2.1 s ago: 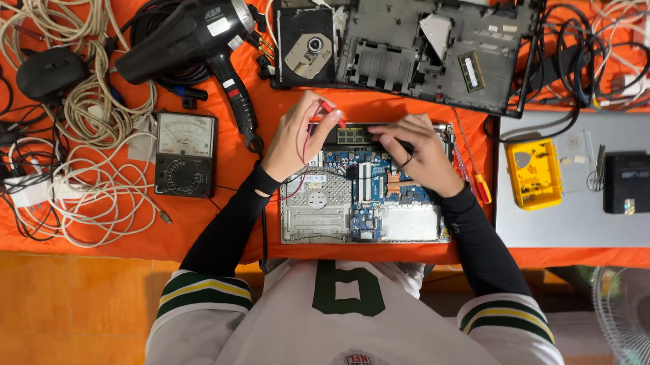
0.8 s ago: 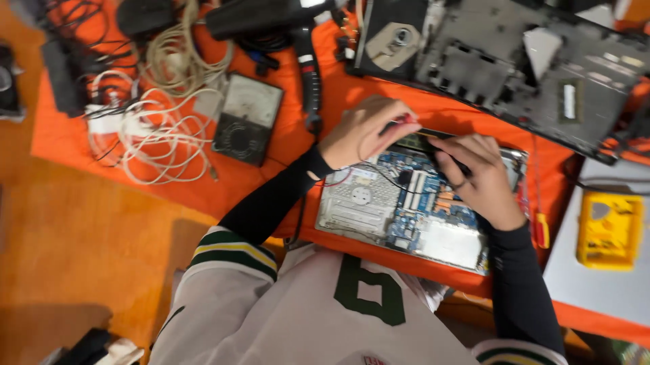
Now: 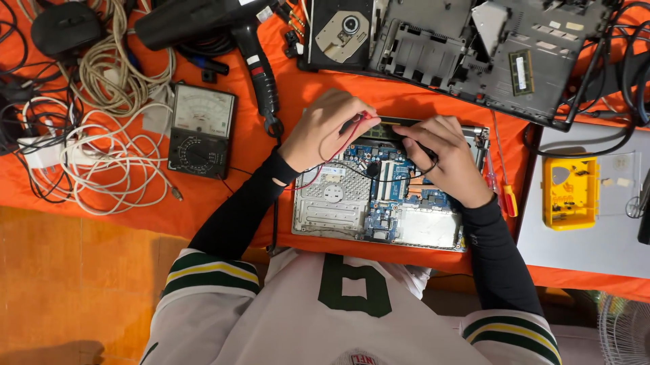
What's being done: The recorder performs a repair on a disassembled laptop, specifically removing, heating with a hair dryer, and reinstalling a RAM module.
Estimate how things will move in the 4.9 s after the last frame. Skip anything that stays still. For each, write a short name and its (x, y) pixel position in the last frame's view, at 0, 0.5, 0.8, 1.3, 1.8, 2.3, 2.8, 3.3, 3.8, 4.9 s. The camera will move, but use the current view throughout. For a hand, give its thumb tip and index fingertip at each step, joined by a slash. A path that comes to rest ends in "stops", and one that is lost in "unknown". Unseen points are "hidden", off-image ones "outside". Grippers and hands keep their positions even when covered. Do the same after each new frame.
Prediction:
black multimeter probe: (418, 145) (425, 145) (427, 145) (432, 143) (430, 145) (435, 148) stops
right hand: (405, 145)/(399, 130) (408, 145)/(403, 130) (414, 149)/(408, 132) (418, 143)/(412, 130) stops

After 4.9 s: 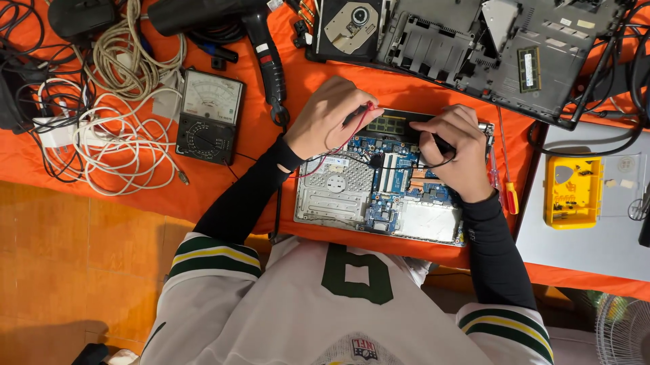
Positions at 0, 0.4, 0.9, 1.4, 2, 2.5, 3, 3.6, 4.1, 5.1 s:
red multimeter probe: (369, 106) (371, 105) (367, 110) (366, 112) (381, 148) (309, 104) (314, 105) (320, 106) (364, 144) (364, 109)
black multimeter probe: (438, 141) (439, 141) (436, 144) (439, 146) (379, 124) (320, 101) (330, 98) (348, 94) (395, 125) (425, 126)
green RAM module: (387, 126) (387, 126) (387, 126) (387, 126) (387, 126) (387, 126) (415, 125) hidden hidden (387, 129)
left hand: (378, 114)/(369, 105) (377, 114)/(367, 104) (377, 119)/(366, 111) (376, 121)/(363, 114) (384, 149)/(393, 131) (337, 93)/(325, 85) (341, 95)/(328, 87) (345, 99)/(335, 89) (371, 143)/(382, 133) (372, 117)/(373, 107)
right hand: (426, 136)/(418, 125) (426, 134)/(416, 126) (427, 138)/(418, 129) (427, 142)/(418, 132) (393, 144)/(405, 131) (394, 141)/(412, 111) (418, 132)/(424, 121) (367, 137)/(380, 124) (385, 140)/(384, 118) (416, 134)/(414, 117)

